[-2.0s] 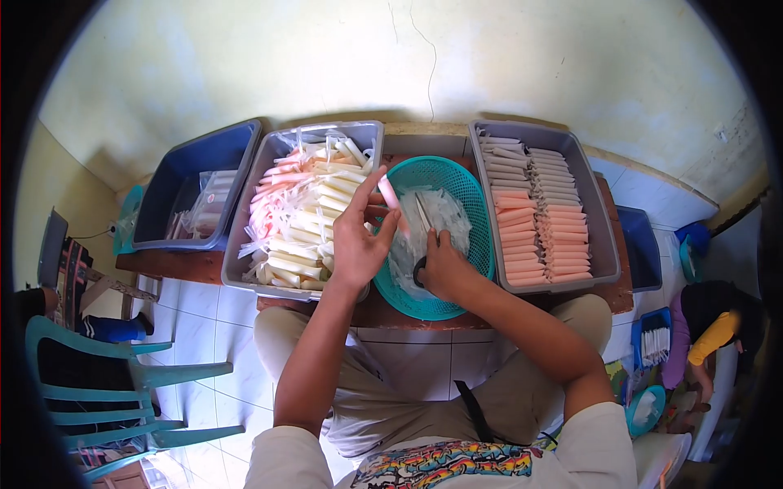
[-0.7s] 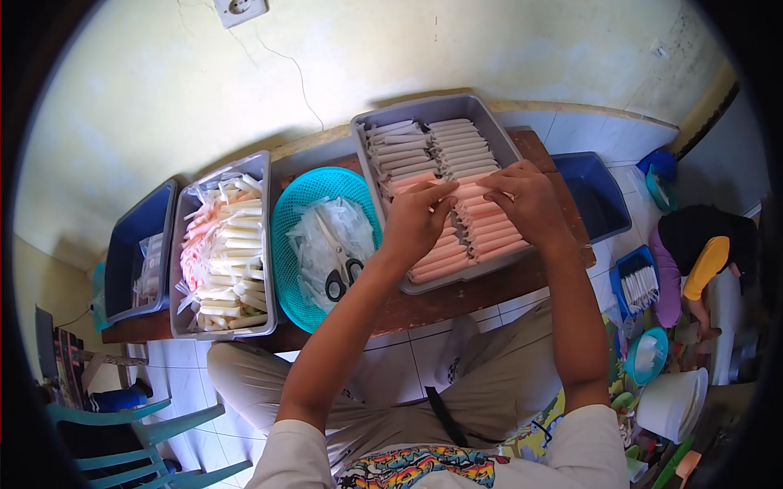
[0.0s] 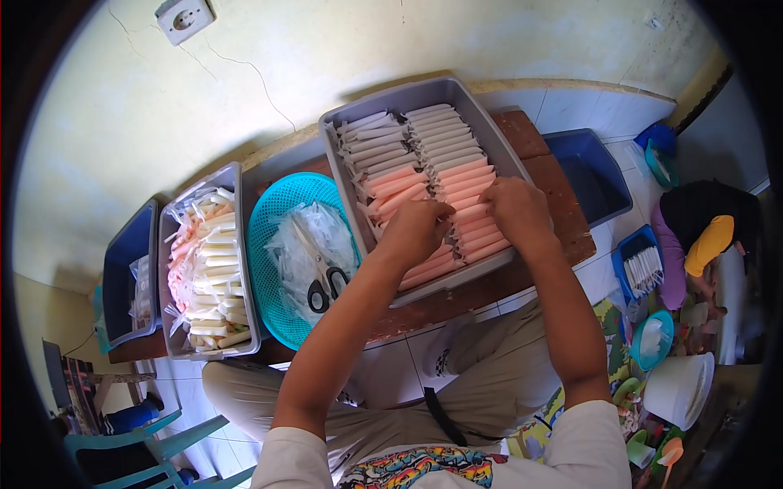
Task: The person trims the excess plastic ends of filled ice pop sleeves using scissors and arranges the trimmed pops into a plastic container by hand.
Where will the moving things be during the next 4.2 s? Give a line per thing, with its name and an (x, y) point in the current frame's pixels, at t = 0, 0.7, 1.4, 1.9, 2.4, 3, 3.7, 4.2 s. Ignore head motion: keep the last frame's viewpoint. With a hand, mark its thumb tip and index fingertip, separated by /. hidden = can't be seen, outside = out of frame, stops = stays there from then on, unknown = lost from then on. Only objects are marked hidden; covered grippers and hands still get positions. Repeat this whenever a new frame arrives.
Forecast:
pink ice pop: hidden hidden hidden hidden hidden (424, 248) (405, 219) (360, 224)
left hand: (445, 226)/(449, 211) (447, 241)/(456, 216) (438, 239)/(455, 212) (408, 236)/(418, 225) (402, 258)/(400, 260) (403, 262)/(402, 256) (410, 213)/(404, 203) (359, 219)/(354, 208)
right hand: (494, 197)/(489, 200) (493, 200)/(495, 199) (492, 199)/(493, 199) (451, 229)/(449, 216) (442, 255)/(437, 243) (445, 257)/(438, 246) (421, 242)/(423, 231) (372, 227)/(370, 205)

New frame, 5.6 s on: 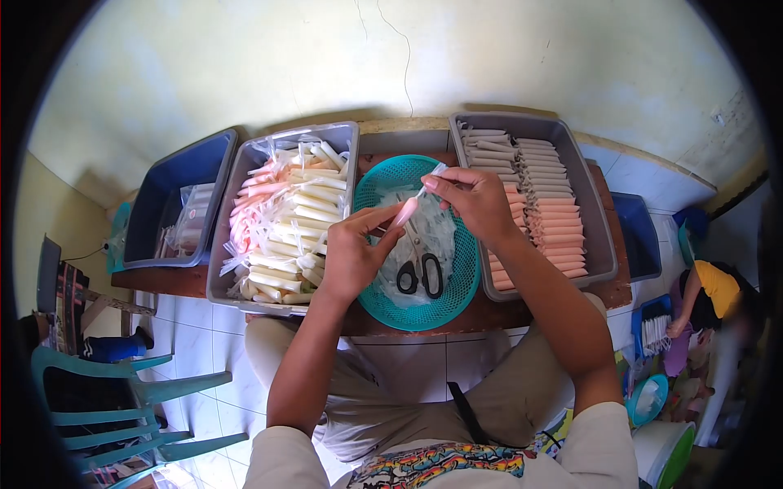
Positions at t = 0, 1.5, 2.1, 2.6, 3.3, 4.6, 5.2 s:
pink ice pop: (403, 216) (358, 208) (370, 213) (376, 218) (380, 221) (366, 212) (371, 217)
left hand: (402, 232)/(405, 203) (359, 216)/(354, 192) (369, 220)/(369, 198) (373, 228)/(380, 204) (375, 230)/(387, 210) (368, 218)/(361, 178) (372, 225)/(368, 190)
right hand: (426, 183)/(425, 182) (412, 289)/(423, 227) (408, 298)/(418, 224) (405, 294)/(421, 224) (404, 296)/(422, 230) (407, 270)/(416, 223) (408, 280)/(418, 237)

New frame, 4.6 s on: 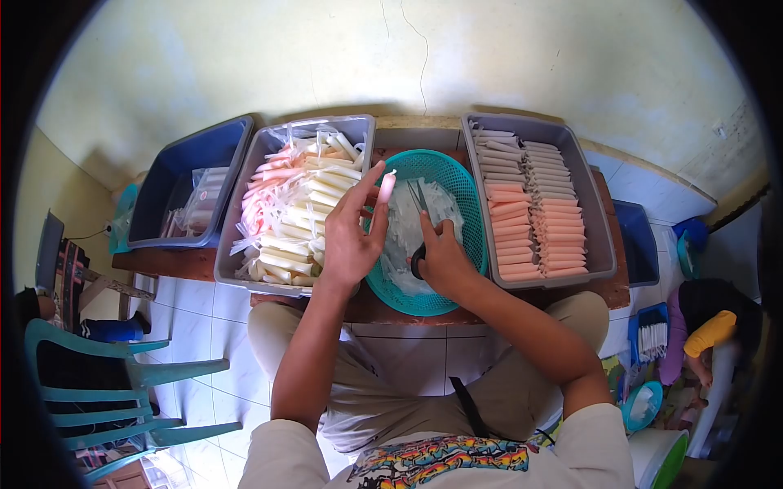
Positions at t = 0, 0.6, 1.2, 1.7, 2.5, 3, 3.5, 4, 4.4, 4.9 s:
pink ice pop: (383, 197) (387, 202) (423, 206) (523, 207) (571, 234) (569, 246) stops
left hand: (385, 203)/(381, 164) (388, 210)/(387, 176) (417, 206)/(397, 182) (517, 204)/(496, 189) (549, 234)/(554, 224) (548, 254)/(549, 243) (552, 257)/(552, 243) (551, 258)/(552, 244) (544, 263)/(554, 250) (544, 251)/(552, 243)
right hand: (416, 259)/(427, 214) (417, 269)/(427, 228) (456, 237)/(458, 203) (532, 216)/(537, 207) (583, 235)/(581, 233) (583, 237)/(577, 238) (581, 238)/(576, 238) (580, 240)/(574, 240) (581, 237)/(575, 240) (577, 244)/(578, 234)

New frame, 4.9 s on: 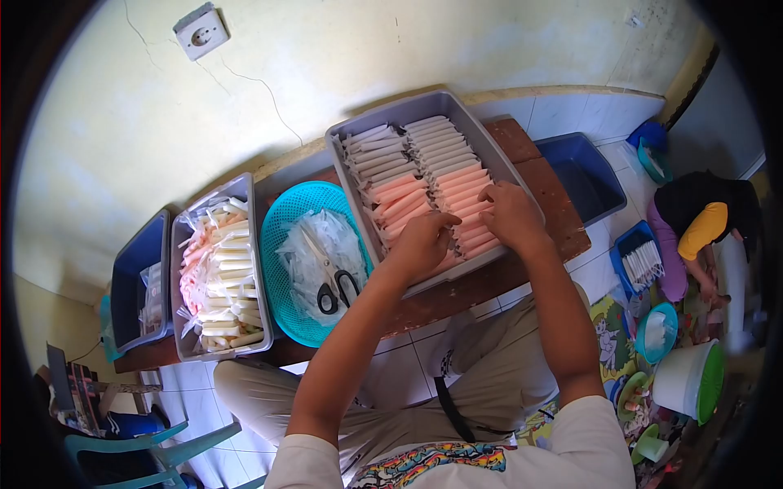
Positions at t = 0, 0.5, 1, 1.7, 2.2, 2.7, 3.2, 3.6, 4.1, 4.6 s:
pink ice pop: hidden hidden (415, 212) (419, 214) (414, 209) (397, 207) (311, 235) (297, 252) (286, 254) (275, 250)
left hand: (448, 235)/(457, 222) (409, 208)/(411, 197) (404, 219)/(408, 210) (402, 224)/(403, 226) (415, 216)/(406, 205) (399, 214)/(392, 197) (319, 240)/(313, 223) (302, 256)/(298, 242) (293, 262)/(287, 244) (282, 260)/(274, 241)
right hand: (487, 212)/(486, 200) (442, 199)/(442, 178) (431, 208)/(423, 196) (432, 218)/(426, 217) (418, 218)/(419, 209) (396, 226)/(397, 215) (307, 238)/(306, 221) (306, 235)/(306, 233) (292, 225)/(294, 229) (289, 230)/(293, 227)

